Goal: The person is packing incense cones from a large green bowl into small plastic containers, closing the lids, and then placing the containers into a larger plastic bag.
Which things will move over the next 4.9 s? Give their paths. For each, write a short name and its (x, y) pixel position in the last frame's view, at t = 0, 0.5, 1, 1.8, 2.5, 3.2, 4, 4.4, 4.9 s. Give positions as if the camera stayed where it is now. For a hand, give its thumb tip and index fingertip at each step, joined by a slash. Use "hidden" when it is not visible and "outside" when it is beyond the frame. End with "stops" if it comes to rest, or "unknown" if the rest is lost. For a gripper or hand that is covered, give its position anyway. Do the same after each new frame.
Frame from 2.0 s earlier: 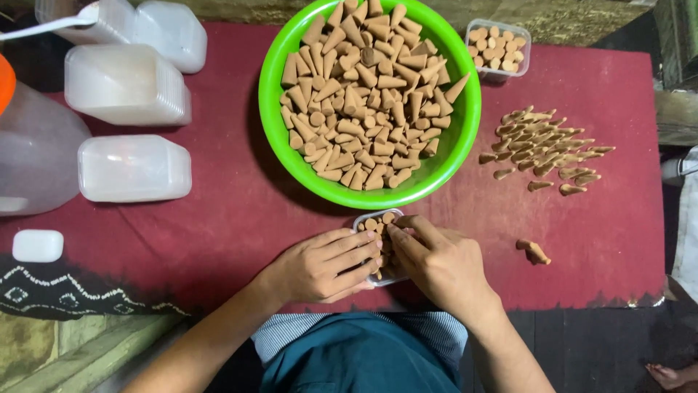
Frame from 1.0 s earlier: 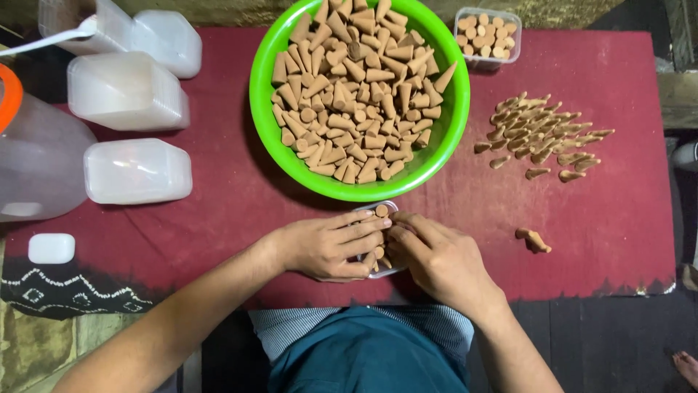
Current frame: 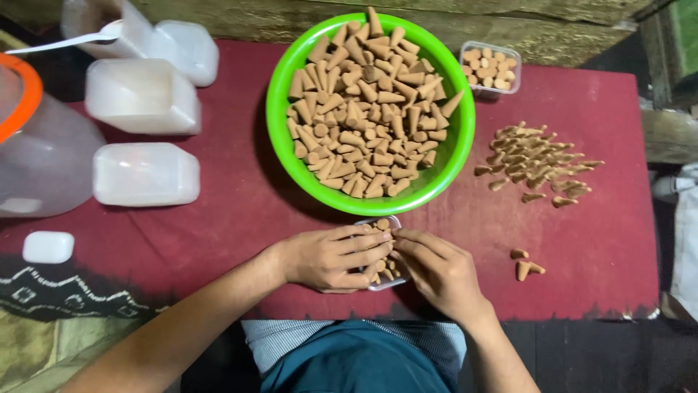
tan incense cone: (452, 104) (452, 104) (436, 162) (410, 262) (409, 264) (401, 265) (405, 259) hidden hidden
left hand: (369, 285)/(377, 269) (367, 286)/(376, 269) (367, 286)/(372, 269) (377, 284)/(383, 267) (378, 278)/(390, 264) (385, 302)/(390, 260) (373, 275)/(377, 256) (377, 270)/(374, 269) (367, 257)/(372, 255)
right hand: (397, 251)/(392, 247) (434, 218)/(438, 205) (457, 114)/(442, 99) (409, 271)/(415, 268) (411, 270)/(416, 271) (401, 275)/(401, 262) (406, 278)/(408, 270) (407, 281)/(407, 268) (391, 272)/(394, 263)

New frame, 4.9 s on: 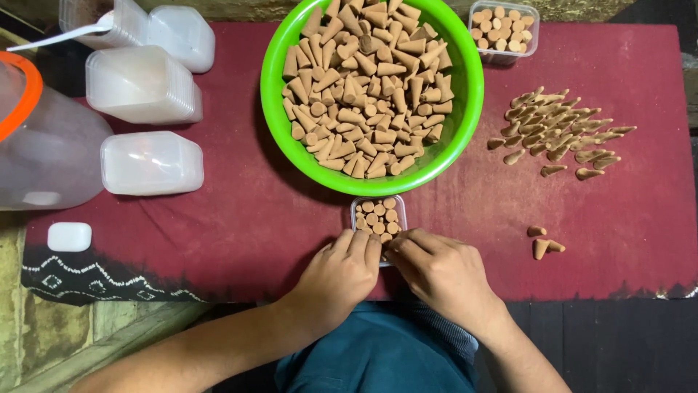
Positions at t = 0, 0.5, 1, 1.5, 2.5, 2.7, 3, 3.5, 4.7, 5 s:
tan incense cone: hidden hidden hidden hidden hidden hidden hidden hidden (418, 117) (430, 214)
left hand: (368, 241)/(373, 239) (364, 245)/(370, 234) (356, 242)/(358, 237) (356, 249)/(358, 230) (372, 268)/(369, 249) (368, 267)/(368, 250) (361, 264)/(362, 254) (362, 265)/(365, 250) (359, 264)/(367, 248) (358, 260)/(365, 245)
right hand: (391, 256)/(395, 246) (391, 261)/(401, 252) (376, 258)/(376, 252) (383, 255)/(367, 241) (389, 255)/(385, 245) (383, 243)/(385, 243) (384, 239)/(381, 241) (383, 240)/(388, 248) (437, 144)/(427, 128) (465, 223)/(429, 199)

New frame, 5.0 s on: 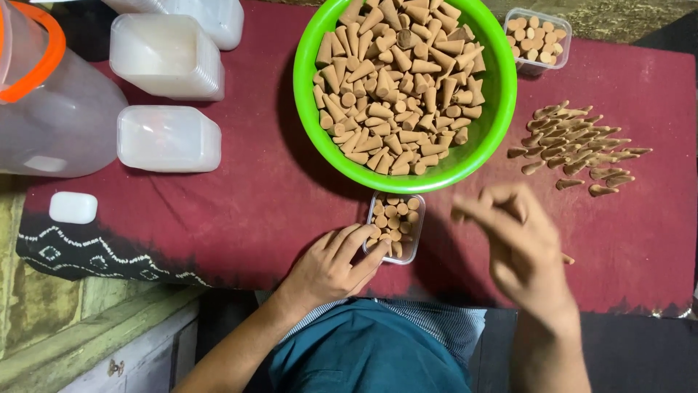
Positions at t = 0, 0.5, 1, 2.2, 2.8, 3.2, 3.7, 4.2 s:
tan incense cone: (458, 214) (412, 243) (402, 245) hidden hidden hidden hidden hidden
tan incense cone: hidden hidden hidden hidden (450, 61) (416, 192) (394, 249) (404, 244)
left hand: (377, 254)/(387, 240) (384, 255)/(393, 240) (378, 256)/(390, 238) (387, 269)/(390, 238) (390, 266)/(386, 238) stops
right hand: (491, 226)/(462, 199) (414, 251)/(413, 244) (405, 255)/(403, 246) (413, 142)/(414, 139) (447, 67)/(454, 60) (434, 205)/(439, 206) (400, 260)/(400, 249) (417, 252)/(422, 229)

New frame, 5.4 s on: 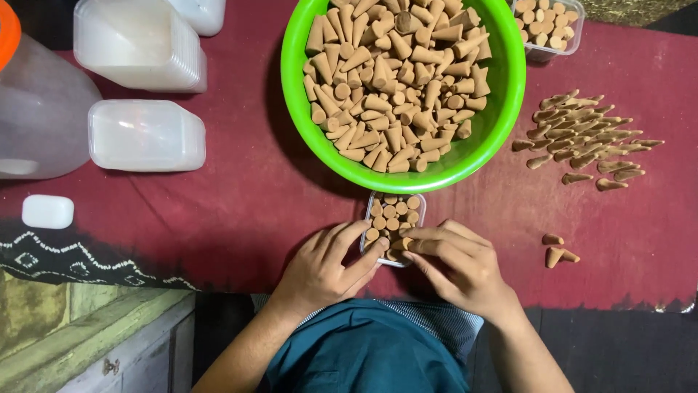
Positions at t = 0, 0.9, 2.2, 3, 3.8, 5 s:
small clear plastic container of incense cones: (393, 227) (390, 229) (399, 229) (399, 241) stops
tan incense cone: (402, 245) (410, 223) (413, 219) hidden hidden hidden
left hand: (377, 260)/(386, 243) (379, 262)/(371, 219) (370, 219)/(369, 215) (379, 240)/(371, 232) (368, 248)/(373, 227) (382, 220)/(382, 220)
right hand: (405, 254)/(408, 253) (422, 225)/(419, 233) (412, 231)/(419, 236) (416, 240)/(415, 246) (401, 234)/(396, 224) (402, 237)/(401, 225)

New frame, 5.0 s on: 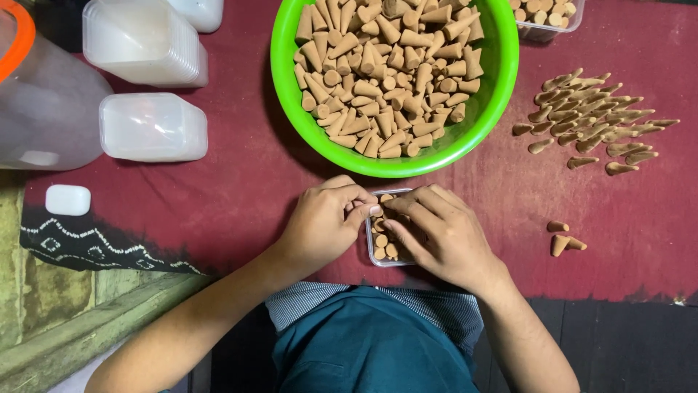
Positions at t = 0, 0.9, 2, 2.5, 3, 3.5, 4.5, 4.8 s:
small clear plastic container of incense cones: (392, 227) (390, 224) (393, 225) (394, 225) (396, 225) (410, 253) (394, 254) (397, 256)
tan incense cone: hidden (463, 226) (386, 197) (380, 195) (437, 227) (424, 263) (385, 251) hidden
left hand: (371, 205)/(371, 205) (373, 227)/(367, 204) (372, 253)/(376, 213) (391, 264)/(377, 220) (379, 210)/(390, 187) (378, 228)/(384, 232) (376, 250)/(369, 240) (377, 250)/(368, 238)
right hand: (389, 221)/(388, 209) (469, 229)/(481, 224) (391, 209)/(391, 198) (391, 201)/(386, 198) (445, 232)/(447, 230) (431, 273)/(437, 268) (387, 268)/(380, 258) (375, 290)/(386, 266)

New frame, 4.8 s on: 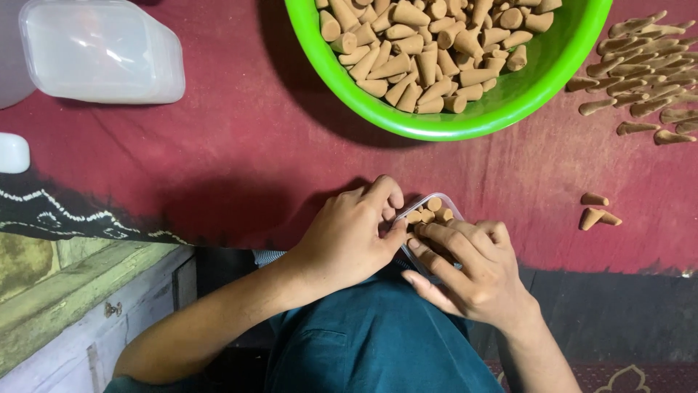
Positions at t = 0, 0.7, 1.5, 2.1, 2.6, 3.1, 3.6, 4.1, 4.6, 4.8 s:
small clear plastic container of incense cones: (431, 234) (442, 239) (452, 209) (438, 206) (426, 204) (425, 203) (429, 208) (426, 215) (467, 262) (484, 274)
left hand: (403, 224)/(396, 212) (447, 292)/(428, 239) (435, 253)/(449, 224) (408, 245)/(433, 224) (402, 242)/(421, 225) (402, 243)/(422, 223) (421, 262)/(397, 218) (427, 245)/(414, 198) (430, 316)/(398, 217) (441, 324)/(416, 213)
right hand: (402, 271)/(416, 245) (448, 273)/(457, 252) (440, 247)/(465, 222) (460, 190)/(460, 184) (467, 193)/(446, 180) (454, 192)/(445, 185) (474, 204)/(487, 165) (436, 199)/(448, 182) (470, 314)/(524, 266) (462, 323)/(527, 278)

